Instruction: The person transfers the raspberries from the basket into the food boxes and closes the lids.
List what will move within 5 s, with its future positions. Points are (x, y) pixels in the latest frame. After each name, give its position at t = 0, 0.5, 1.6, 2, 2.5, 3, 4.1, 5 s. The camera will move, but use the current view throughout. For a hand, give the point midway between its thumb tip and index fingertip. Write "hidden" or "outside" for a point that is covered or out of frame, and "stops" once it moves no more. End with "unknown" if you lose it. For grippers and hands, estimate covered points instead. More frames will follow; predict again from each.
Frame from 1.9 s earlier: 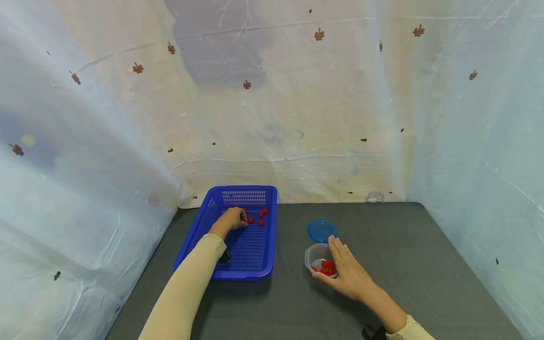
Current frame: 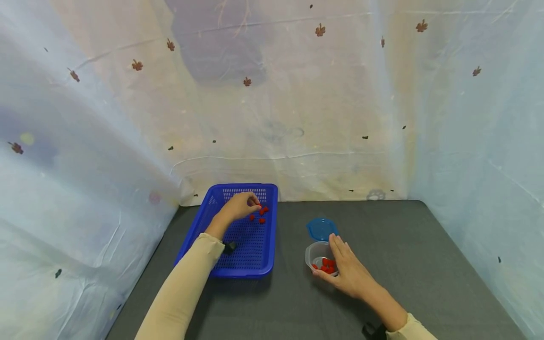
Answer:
red raspberry: (259, 207) (270, 207) (303, 224) (314, 235) (320, 244) (322, 249) (315, 261) (315, 261)
left hand: (255, 208) (267, 209) (302, 228) (312, 238) (317, 248) (320, 252) (302, 227) (272, 201)

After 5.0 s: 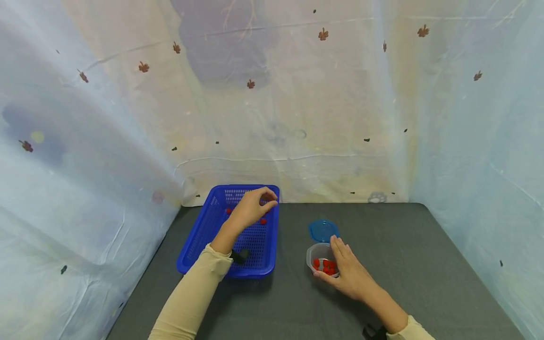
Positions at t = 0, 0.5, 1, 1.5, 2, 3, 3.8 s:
left hand: (274, 202) (264, 201) (257, 204) (251, 210) (250, 216) stops

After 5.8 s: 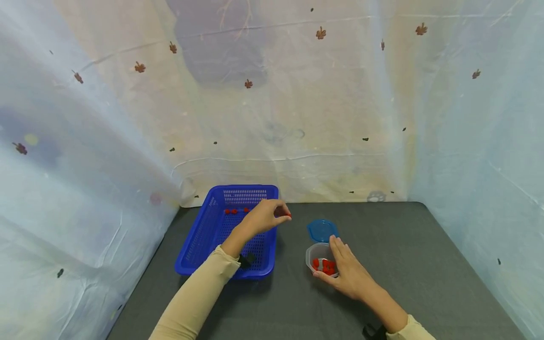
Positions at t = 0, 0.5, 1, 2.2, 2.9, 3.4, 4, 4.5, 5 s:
red raspberry: (289, 216) (303, 223) (316, 237) hidden hidden hidden hidden hidden hidden
left hand: (287, 220) (300, 228) (315, 241) (319, 243) (294, 215) (275, 205) (264, 207) (261, 211) (258, 218)

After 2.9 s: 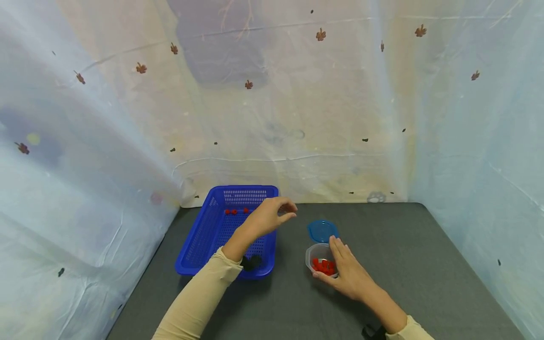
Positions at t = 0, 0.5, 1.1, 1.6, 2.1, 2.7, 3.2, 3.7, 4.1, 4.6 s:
left hand: (293, 215) (275, 206) (264, 207) (261, 212) (258, 218) (258, 223) (259, 224) (258, 225) (257, 227) (259, 222)

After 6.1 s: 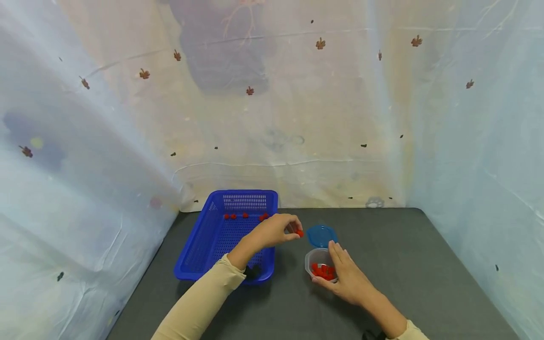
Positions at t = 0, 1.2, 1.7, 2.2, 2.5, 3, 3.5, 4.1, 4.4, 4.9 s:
left hand: (297, 236) (319, 258) (316, 244) (296, 221) (285, 212) (268, 202) (259, 201) (256, 209) (257, 214) (258, 217)

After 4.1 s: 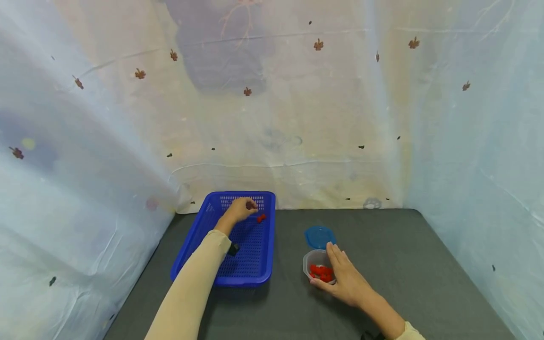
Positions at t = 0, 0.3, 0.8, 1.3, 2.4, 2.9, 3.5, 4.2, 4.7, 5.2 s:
red raspberry: (259, 220) (259, 220) (259, 220) (259, 219) (258, 218) (256, 210) (261, 205) (281, 212) (295, 223) (309, 235)
left hand: (253, 211) (254, 215) (255, 219) (255, 221) (253, 222) (252, 214) (258, 209) (279, 216) (293, 228) (307, 241)

